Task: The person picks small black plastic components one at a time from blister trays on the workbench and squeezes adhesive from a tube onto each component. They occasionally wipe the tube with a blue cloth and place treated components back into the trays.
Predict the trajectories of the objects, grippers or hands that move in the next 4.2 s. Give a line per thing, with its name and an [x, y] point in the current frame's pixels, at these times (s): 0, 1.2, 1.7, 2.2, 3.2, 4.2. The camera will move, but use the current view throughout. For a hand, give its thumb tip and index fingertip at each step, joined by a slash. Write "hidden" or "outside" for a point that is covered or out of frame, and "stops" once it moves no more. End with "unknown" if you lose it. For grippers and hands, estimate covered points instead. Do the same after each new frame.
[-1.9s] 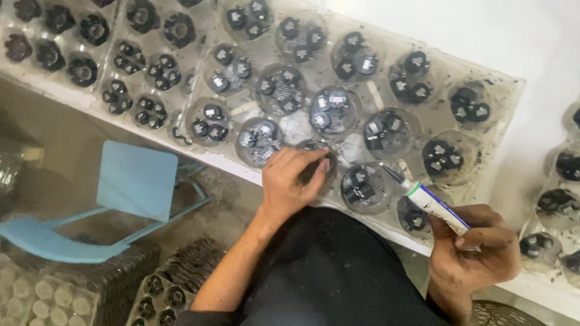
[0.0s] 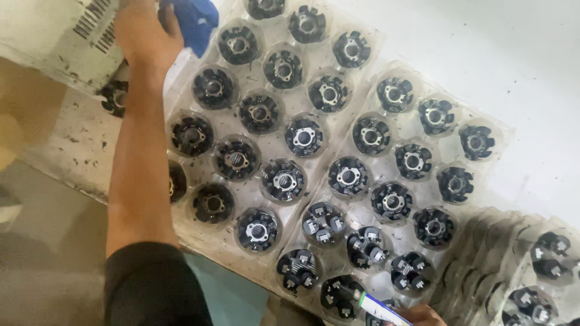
white and blue adhesive tube: [382, 311] outside outside outside outside outside
right hand: [390, 311]/[411, 321] outside outside outside outside outside

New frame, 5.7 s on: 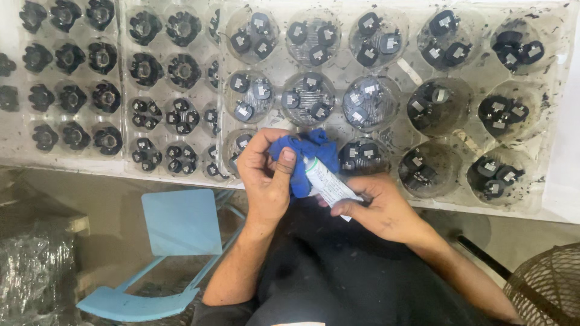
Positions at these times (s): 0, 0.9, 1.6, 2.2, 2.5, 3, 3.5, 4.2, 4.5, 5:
white and blue adhesive tube: [329, 185] [335, 186] [329, 185] [330, 192] [334, 191] [331, 193] [330, 201] [348, 204] stops
blue cloth: [305, 157] [312, 158] [303, 158] [307, 161] [308, 163] [302, 158] [313, 156] [330, 166] [324, 168] [323, 165]
left hand: [293, 148]/[290, 141] [301, 148]/[299, 143] [292, 149]/[291, 142] [289, 149]/[292, 142] [294, 151]/[296, 144] [286, 142]/[291, 134] [288, 141]/[298, 134] [325, 169]/[322, 161] [325, 175]/[319, 166] [320, 172]/[316, 165]
right hand: [336, 204]/[328, 199] [341, 202]/[328, 198] [350, 204]/[352, 202] [347, 203]/[343, 208] [351, 199]/[337, 207] [357, 239]/[353, 207] [356, 243]/[356, 244] [349, 228]/[337, 225] [350, 222]/[339, 229] [367, 216]/[338, 221]

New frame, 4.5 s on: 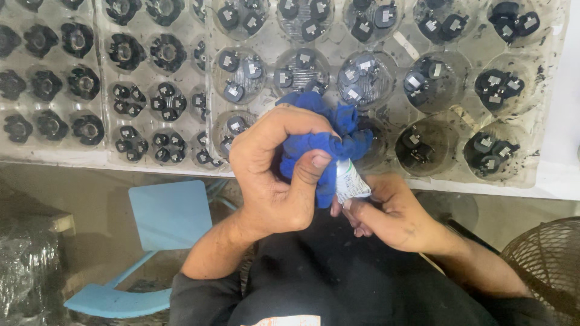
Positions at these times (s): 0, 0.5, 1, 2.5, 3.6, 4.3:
white and blue adhesive tube: [350, 182] [348, 183] [334, 187] [332, 203] [325, 188] [323, 169]
blue cloth: [324, 140] [323, 137] [311, 134] [329, 156] [300, 150] [273, 156]
left hand: [326, 147]/[318, 140] [320, 145]/[315, 140] [293, 124]/[297, 121] [309, 129]/[317, 125] [280, 152]/[284, 143] [274, 163]/[273, 157]
right hand: [349, 203]/[337, 210] [365, 196]/[336, 202] [348, 232]/[337, 222] [348, 245]/[331, 244] [337, 224]/[343, 181] [339, 180]/[334, 167]

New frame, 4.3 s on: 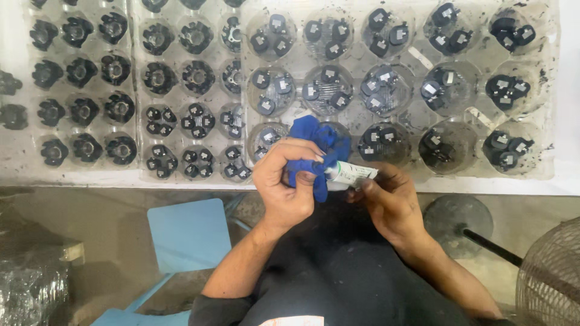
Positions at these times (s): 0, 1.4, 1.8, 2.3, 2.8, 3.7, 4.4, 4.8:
white and blue adhesive tube: [350, 174] [325, 155] [363, 158] [419, 160] [435, 169] [476, 158] [525, 176] [551, 201]
blue cloth: [317, 154] [249, 158] [257, 148] [278, 191] [305, 186] [358, 163] stops
small black plastic component: [446, 78] [446, 78] [446, 78] [446, 78] [446, 78] [445, 80] [456, 110] [469, 150]
left hand: [315, 162]/[312, 158] [248, 136]/[259, 137] [237, 132]/[257, 133] [253, 203]/[253, 190] [329, 189]/[310, 175] [429, 99]/[437, 78] [451, 124]/[443, 100] [464, 168]/[467, 134]
right hand: [366, 182]/[360, 171] [336, 167]/[336, 149] [378, 167]/[367, 149] [440, 167]/[421, 151] [457, 175]/[440, 159] [496, 173]/[484, 152] [536, 193]/[543, 170] [558, 214]/outside

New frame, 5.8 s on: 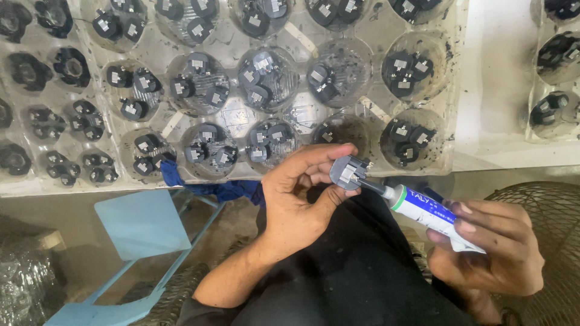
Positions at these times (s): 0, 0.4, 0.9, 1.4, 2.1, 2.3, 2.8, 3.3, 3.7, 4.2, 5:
white and blue adhesive tube: [431, 216] [431, 214] [430, 212] [456, 200] [433, 215] [431, 217] [431, 215] [499, 195] [485, 187] [467, 184] [386, 206]
small black plastic component: [347, 172] [346, 169] [344, 164] [357, 172] [359, 180] [359, 180] [356, 176] [344, 80] [352, 82] stops
left hand: [349, 184]/[346, 148] [351, 183]/[344, 146] [350, 181]/[341, 141] [355, 188]/[356, 153] [351, 197]/[358, 164] [351, 196]/[361, 163] [344, 190]/[360, 161] [345, 105]/[338, 66] [346, 94]/[350, 67] [309, 81]/[326, 68] [314, 91]/[320, 57]
right hand: [437, 225]/[465, 217] [432, 229]/[461, 220] [436, 222]/[463, 217] [461, 211]/[489, 204] [432, 230]/[478, 230] [429, 238]/[473, 237] [427, 231]/[469, 230] [507, 209]/[545, 206] [491, 201]/[523, 197] [488, 201]/[490, 190] [393, 224]/[403, 209]

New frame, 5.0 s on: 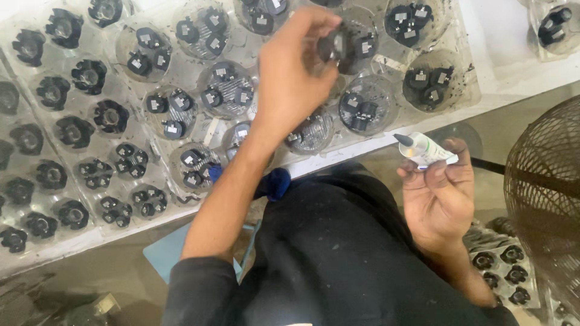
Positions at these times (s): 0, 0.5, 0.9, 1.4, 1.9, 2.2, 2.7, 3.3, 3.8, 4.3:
white and blue adhesive tube: [428, 151] [405, 198] [392, 195] [376, 197] [378, 199] [378, 200] [391, 191] [380, 192] [403, 180] [479, 145]
small black plastic component: [333, 47] [295, 157] [279, 165] [278, 169] [279, 166] [279, 166] [290, 177] [288, 177] [298, 145] hidden
left hand: [329, 66]/[328, 30] [316, 169]/[300, 139] [302, 174]/[285, 142] [301, 182]/[287, 147] [302, 182]/[288, 145] [304, 183]/[290, 144] [304, 190]/[308, 155] [296, 189]/[308, 158] [312, 157]/[307, 124] [323, 39]/[331, 24]
right hand: [441, 164]/[446, 149] [409, 203]/[442, 197] [401, 196]/[426, 199] [381, 205]/[404, 205] [381, 208]/[407, 209] [380, 214]/[409, 212] [398, 197]/[427, 199] [390, 198]/[410, 200] [410, 184]/[441, 184] [497, 149]/[529, 146]

